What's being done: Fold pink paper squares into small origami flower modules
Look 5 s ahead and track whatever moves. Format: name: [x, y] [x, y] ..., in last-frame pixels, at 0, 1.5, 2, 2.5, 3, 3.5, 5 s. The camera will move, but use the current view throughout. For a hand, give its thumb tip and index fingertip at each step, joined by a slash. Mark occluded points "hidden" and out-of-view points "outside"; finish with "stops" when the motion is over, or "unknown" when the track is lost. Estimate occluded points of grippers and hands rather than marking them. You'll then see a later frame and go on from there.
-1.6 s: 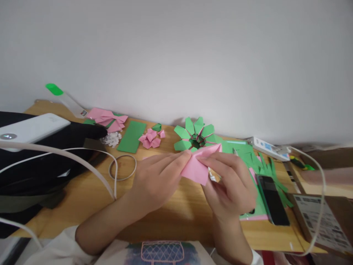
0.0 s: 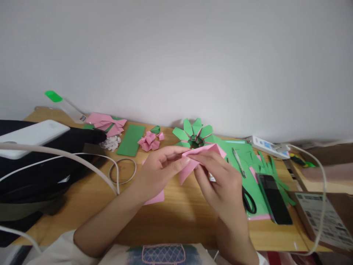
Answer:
folded pink origami paper: [197, 158] [200, 172] [194, 177] [194, 179] [193, 176] [193, 177] [187, 177]
left hand: [190, 159]/[196, 153] [189, 162]/[190, 163] [191, 167]/[194, 168] [190, 164]/[195, 165] [190, 175]/[199, 171] [190, 166]/[191, 171] [186, 159]/[183, 172]
right hand: [197, 166]/[186, 158] [225, 170]/[207, 157] [200, 173]/[200, 169] [203, 173]/[202, 168] [203, 166]/[203, 176] [202, 166]/[201, 175] [195, 168]/[196, 176]

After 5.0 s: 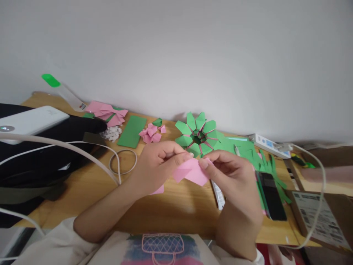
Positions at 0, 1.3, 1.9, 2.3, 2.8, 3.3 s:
folded pink origami paper: [191, 171] [177, 194] [174, 206] [173, 202] [167, 180] [167, 180]
thin roll of double-sided tape: [123, 161] [123, 161] [123, 161] [123, 161] [126, 163] [152, 183]
left hand: [190, 153]/[186, 165] [178, 187]/[176, 187] [173, 193]/[169, 197] [168, 189]/[165, 187] [129, 173]/[130, 174] [148, 180]/[158, 177]
right hand: [199, 162]/[200, 170] [176, 195]/[179, 200] [176, 206]/[178, 208] [178, 207]/[182, 212] [177, 180]/[177, 168] [165, 173]/[158, 165]

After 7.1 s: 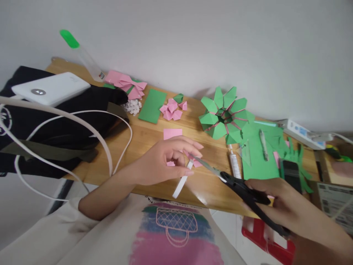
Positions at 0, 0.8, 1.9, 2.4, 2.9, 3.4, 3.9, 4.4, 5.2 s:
thin roll of double-sided tape: [183, 179] [140, 142] stops
black-handled scissors: [238, 186] [261, 163] [258, 162] stops
small white piece of tape: hidden [182, 143] [205, 163] [208, 149] [206, 150] stops
left hand: [193, 173]/[200, 161] [178, 151]/[181, 143] [183, 158]/[194, 148] [191, 181]/[194, 167] [189, 182]/[191, 165] [189, 180]/[191, 164] [190, 180]/[191, 164] [188, 180]/[194, 168] [190, 175]/[193, 161]
right hand: [240, 193]/[247, 204] [261, 167]/[259, 168] [207, 166]/[206, 168] [201, 164]/[207, 152] [201, 164]/[205, 152] [202, 164]/[205, 152] [205, 165]/[206, 153] [202, 163]/[204, 152] [205, 165]/[206, 156]

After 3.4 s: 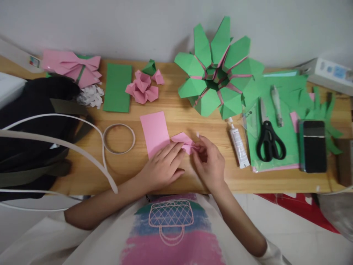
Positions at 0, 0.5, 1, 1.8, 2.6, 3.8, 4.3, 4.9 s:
small white piece of tape: [198, 135] [197, 136] [196, 133] [196, 137] [186, 144] [187, 143] [185, 143] [184, 143]
right hand: [195, 150]/[196, 136] [198, 151]/[195, 138] [195, 149]/[195, 136] [197, 152]/[197, 141] [192, 144]/[192, 149] [191, 139]/[195, 138] [184, 140]/[196, 147] [190, 141]/[199, 148]

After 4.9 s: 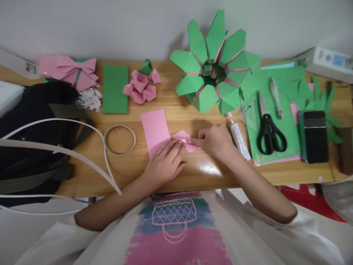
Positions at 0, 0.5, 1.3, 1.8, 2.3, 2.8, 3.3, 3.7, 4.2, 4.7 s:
folded pink origami paper: [185, 141] [185, 140] [185, 140] [189, 154] [193, 213] outside outside outside outside [174, 207]
left hand: [184, 161]/[184, 145] [184, 161]/[188, 146] [173, 151]/[174, 137] [187, 164]/[188, 153] [183, 219]/[193, 227] outside outside outside outside [175, 212]/[182, 213]
right hand: [190, 139]/[200, 145] [192, 140]/[202, 148] [198, 143]/[197, 145] [202, 160]/[206, 147] [198, 213]/[198, 215] unknown

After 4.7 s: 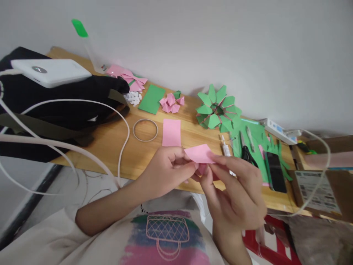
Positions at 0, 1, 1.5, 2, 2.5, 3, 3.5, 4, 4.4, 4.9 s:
folded pink origami paper: [201, 158] [200, 150] [175, 152] [167, 138] [206, 129] [224, 135] [219, 134] [215, 136] [210, 148] [210, 142]
left hand: [199, 164]/[202, 167] [195, 152]/[200, 156] [173, 149]/[175, 158] [164, 135]/[168, 142] [206, 127]/[206, 133] [225, 135]/[229, 142] [221, 139]/[222, 141] [218, 143]/[217, 138] [213, 142]/[211, 140] [212, 142]/[209, 134]

